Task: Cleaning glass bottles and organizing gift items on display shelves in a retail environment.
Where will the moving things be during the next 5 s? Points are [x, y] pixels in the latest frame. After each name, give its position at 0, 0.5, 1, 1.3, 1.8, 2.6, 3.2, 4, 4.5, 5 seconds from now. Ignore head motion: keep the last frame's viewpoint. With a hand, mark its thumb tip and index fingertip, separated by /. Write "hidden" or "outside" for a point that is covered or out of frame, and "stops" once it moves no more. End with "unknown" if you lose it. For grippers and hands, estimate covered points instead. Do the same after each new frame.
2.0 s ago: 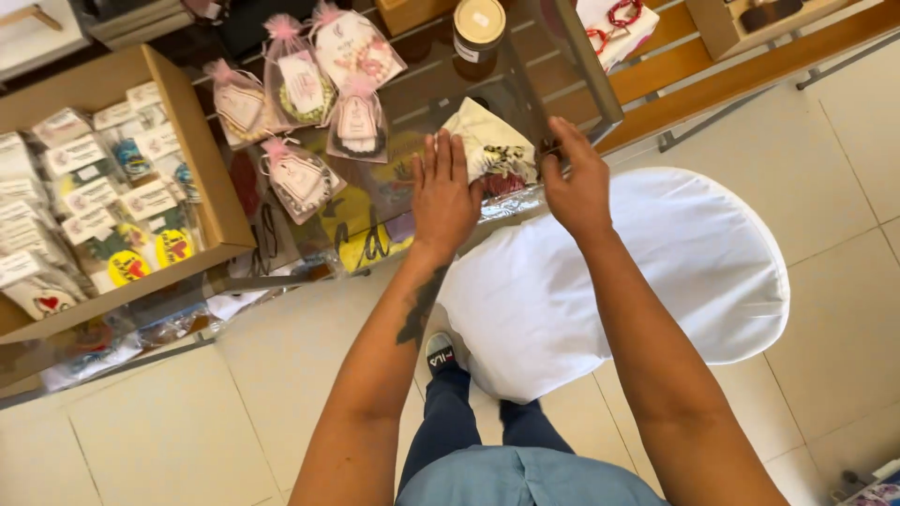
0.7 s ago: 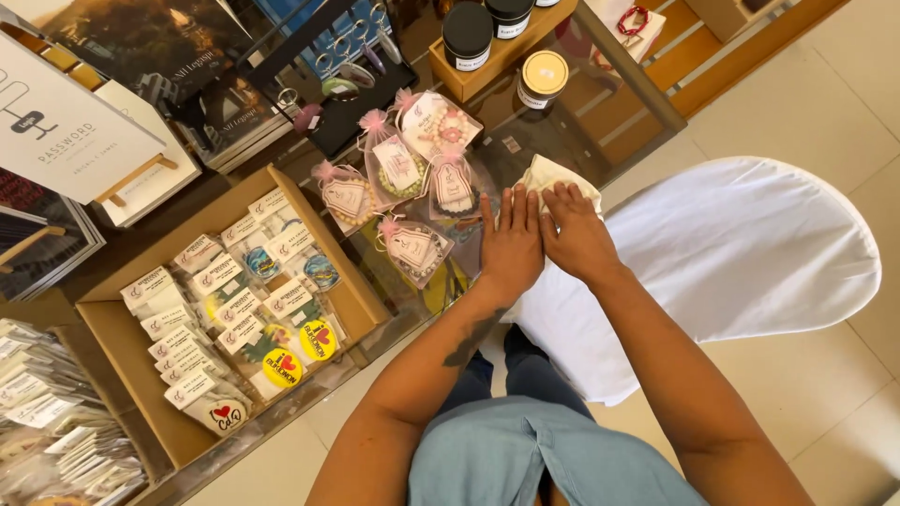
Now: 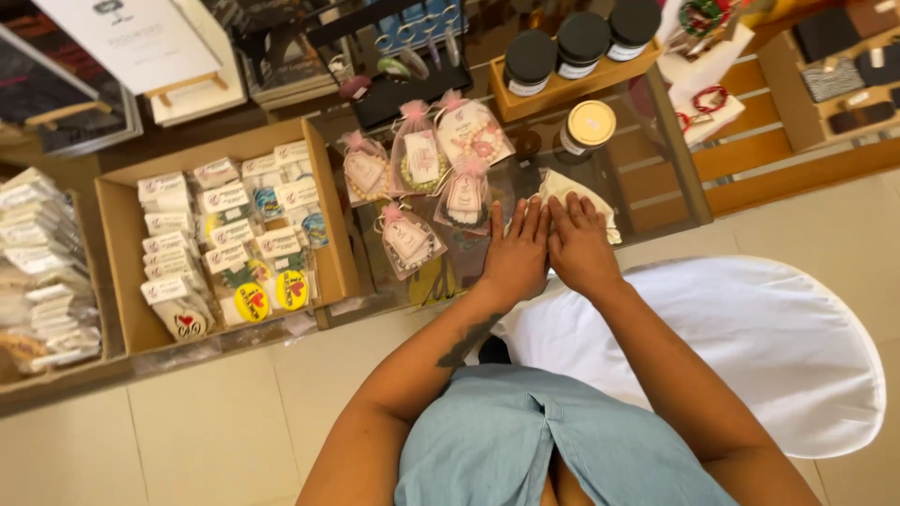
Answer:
cream cleaning cloth: [579, 205] [565, 199] [553, 200] [524, 214] [507, 224] [529, 191] [377, 213] [393, 209] [433, 218] [471, 188]
maroon stone keychain: [352, 87] [352, 87] [352, 87] [352, 87] [347, 91] [384, 116] hidden hidden hidden [419, 215]
left hand: [546, 253]/[546, 210] [531, 250]/[534, 207] [515, 252]/[523, 208] [457, 168]/[458, 146] [360, 81]/[347, 72] [356, 102]/[361, 100] [388, 188]/[397, 181] [389, 190]/[397, 184] [410, 209]/[410, 190] [399, 201]/[405, 189]
right hand: [553, 235]/[552, 202] [539, 245]/[543, 205] [526, 243]/[534, 205] [518, 243]/[521, 213] [524, 247]/[519, 220] [537, 193]/[534, 167] [414, 229]/[385, 195] [401, 241]/[393, 194] [433, 250]/[436, 204] [466, 223]/[467, 176]

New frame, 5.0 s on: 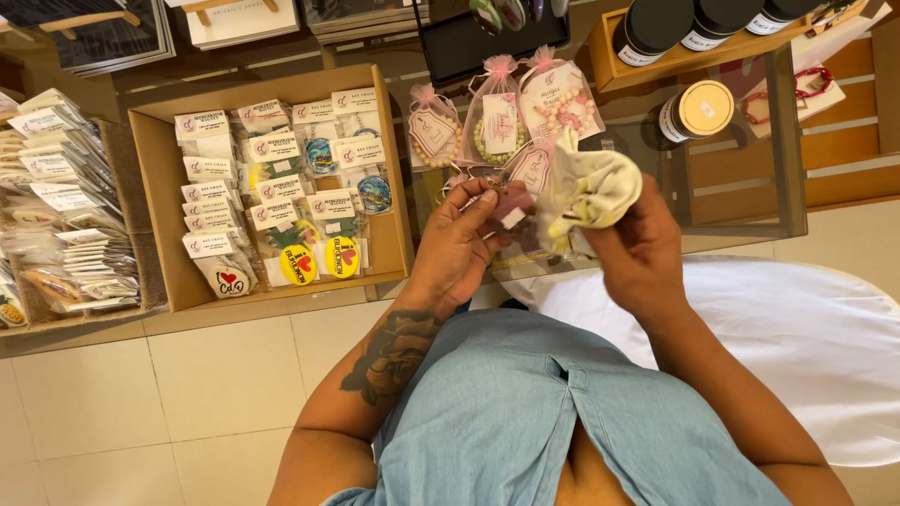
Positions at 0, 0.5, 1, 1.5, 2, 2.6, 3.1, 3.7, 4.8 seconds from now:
cream cleaning cloth: [591, 193] [564, 195] [515, 221] [511, 233] [575, 240] [591, 189] [540, 215] [527, 228] [562, 217]
maroon stone keychain: [510, 208] [506, 203] [505, 211] [504, 220] [503, 229] hidden hidden [477, 149] [493, 198]
left hand: [494, 192]/[498, 176] [487, 201]/[479, 166] [488, 199]/[481, 167] [485, 198]/[479, 163] [501, 212]/[502, 189] [512, 233]/[510, 208] [490, 179]/[486, 149] [472, 112]/[473, 99] [476, 199]/[484, 188]
right hand: [575, 231]/[588, 177] [567, 225]/[556, 191] [535, 246]/[504, 215] [527, 256]/[493, 229] [594, 257]/[579, 222] [579, 223]/[569, 186] [550, 235]/[544, 198] [531, 239]/[527, 207] [569, 231]/[575, 187]

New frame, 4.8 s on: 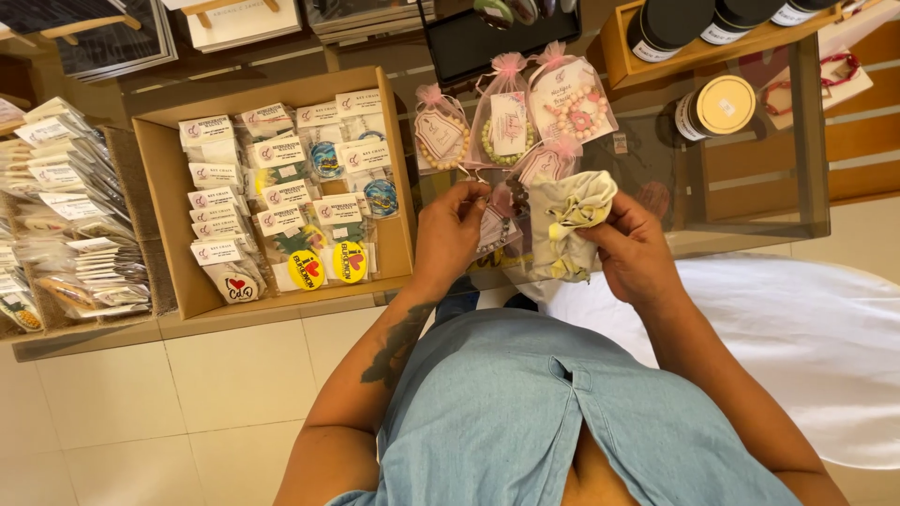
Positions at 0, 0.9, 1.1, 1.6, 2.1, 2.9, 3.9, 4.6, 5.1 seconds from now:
cream cleaning cloth: [570, 221] [545, 205] [542, 203] [588, 182] [555, 170] [503, 219] [507, 223] [564, 190] [594, 177]
maroon stone keychain: [499, 202] hidden hidden [512, 187] stops
green stone keychain: [494, 11] [494, 11] [491, 3] [500, 50] [492, 162] hidden hidden [507, 224] [491, 226]
left hand: [481, 203]/[490, 192] [500, 16]/outside [502, 7]/outside [491, 34]/[496, 26] [457, 134]/[467, 133] [486, 185]/[494, 177] [506, 206]/[488, 163] [496, 218]/[486, 174] [494, 206]/[491, 184]
right hand: [577, 235]/[584, 190] [565, 216]/[558, 182] [562, 214]/[555, 183] [610, 190]/[612, 153] [562, 201]/[555, 154] [505, 252]/[503, 204] [519, 251]/[504, 210] [576, 210]/[572, 173] [587, 204]/[580, 171]

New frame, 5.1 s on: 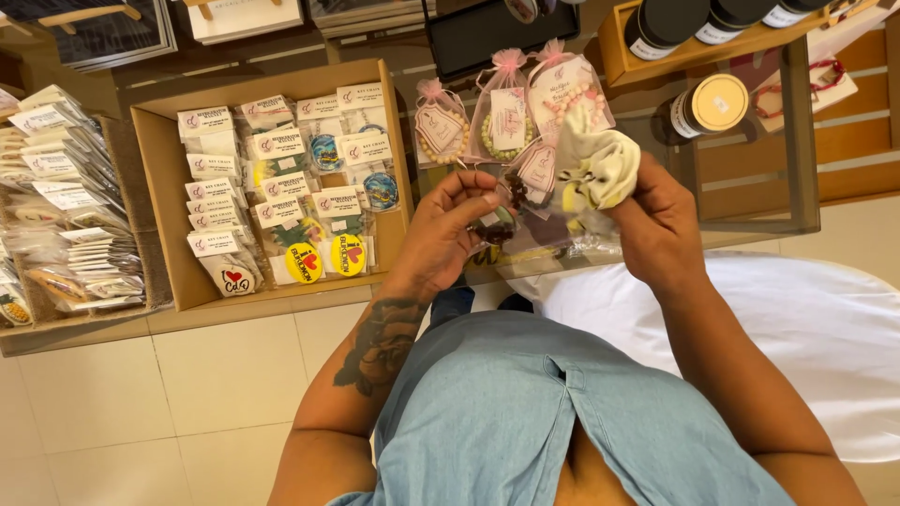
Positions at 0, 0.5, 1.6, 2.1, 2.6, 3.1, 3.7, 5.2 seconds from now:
cream cleaning cloth: [596, 171] [614, 177] [572, 193] [656, 126] [556, 158] [566, 156] [554, 160] [585, 221]
green stone keychain: [494, 222] hidden [522, 168] stops
gray stone keychain: [520, 7] [520, 7] outside [548, 79] hidden hidden hidden hidden
left hand: [497, 202]/[494, 180] [526, 197]/[534, 172] outside [532, 47]/[544, 45] [522, 115]/[533, 116] [553, 180]/[563, 182] [472, 87]/[565, 91] [534, 230]/[547, 168]
right hand: [589, 198]/[582, 166] [617, 198]/[618, 159] [580, 209]/[575, 173] [633, 168]/[647, 122] [565, 199]/[566, 149] [589, 175]/[575, 135] [544, 215]/[527, 165] [596, 223]/[596, 195]

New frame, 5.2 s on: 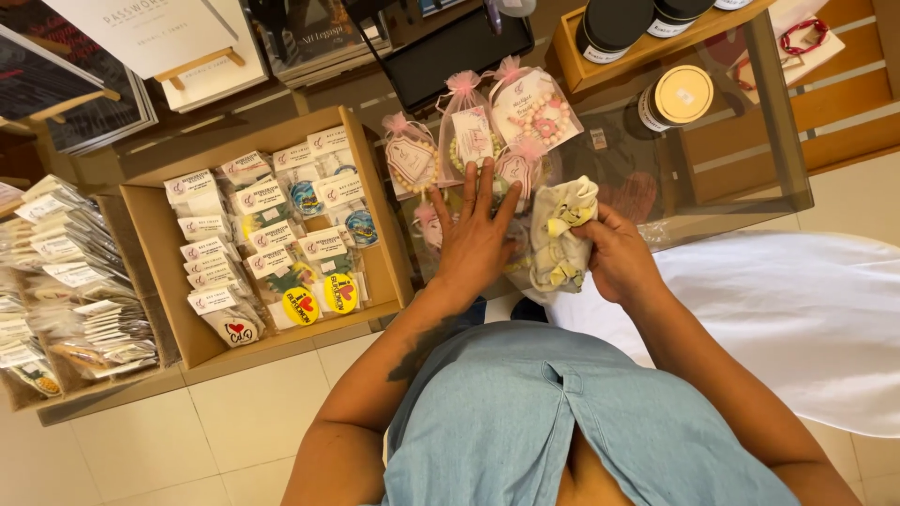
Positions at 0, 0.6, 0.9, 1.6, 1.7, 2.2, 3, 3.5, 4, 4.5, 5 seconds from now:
cream cleaning cloth: [562, 232] [576, 210] [577, 211] [517, 180] [511, 177] [484, 214] [473, 247] [484, 271] [490, 228] [481, 226] [559, 192]
purple stone keychain: hidden [486, 12] [492, 20] [488, 161] [487, 183] hidden hidden hidden [465, 245] [466, 247] hidden
left hand: [514, 246]/[517, 185] [506, 13]/outside [506, 5]/[509, 6] [516, 149]/[518, 135] [479, 152]/[493, 143] [452, 178]/[466, 168] [423, 179]/[471, 157] [439, 196]/[455, 166] [459, 218]/[477, 199] [459, 213]/[482, 204] [502, 213]/[497, 174]
right hand: [574, 233]/[571, 204] [597, 222]/[589, 192] [598, 221]/[589, 193] [534, 212]/[514, 160] [535, 201]/[513, 155] [504, 234]/[474, 196] [490, 278]/[460, 234] [517, 283]/[482, 249] [511, 250]/[476, 212] [521, 238]/[487, 208] [565, 209]/[555, 173]

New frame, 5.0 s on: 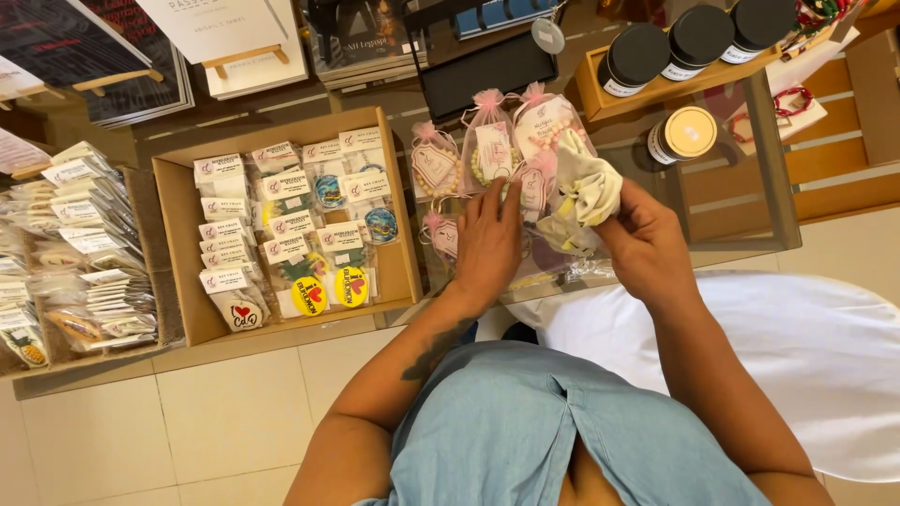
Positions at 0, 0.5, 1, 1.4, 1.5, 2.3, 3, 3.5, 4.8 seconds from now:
cream cleaning cloth: [582, 197] [538, 223] [537, 200] [540, 194] [546, 193] [558, 190] [539, 179] [550, 178] [458, 232]
blue-gray stone keychain: [548, 37] [548, 37] [548, 37] [548, 37] [548, 37] [568, 54] [504, 181] [508, 209] hidden
left hand: [519, 222]/[518, 184] [512, 222]/[501, 182] [520, 173]/[507, 132] [532, 86]/[513, 57] [541, 63]/[516, 29] [567, 31]/[573, 29] [491, 151]/[499, 155] [495, 181]/[506, 170] [423, 161]/[487, 131]
right hand: [587, 214]/[581, 179] [548, 245]/[537, 208] [544, 224]/[533, 186] [549, 215]/[542, 176] [553, 214]/[546, 174] [563, 211]/[558, 173] [555, 197]/[546, 150] [561, 196]/[546, 154] [477, 265]/[439, 249]

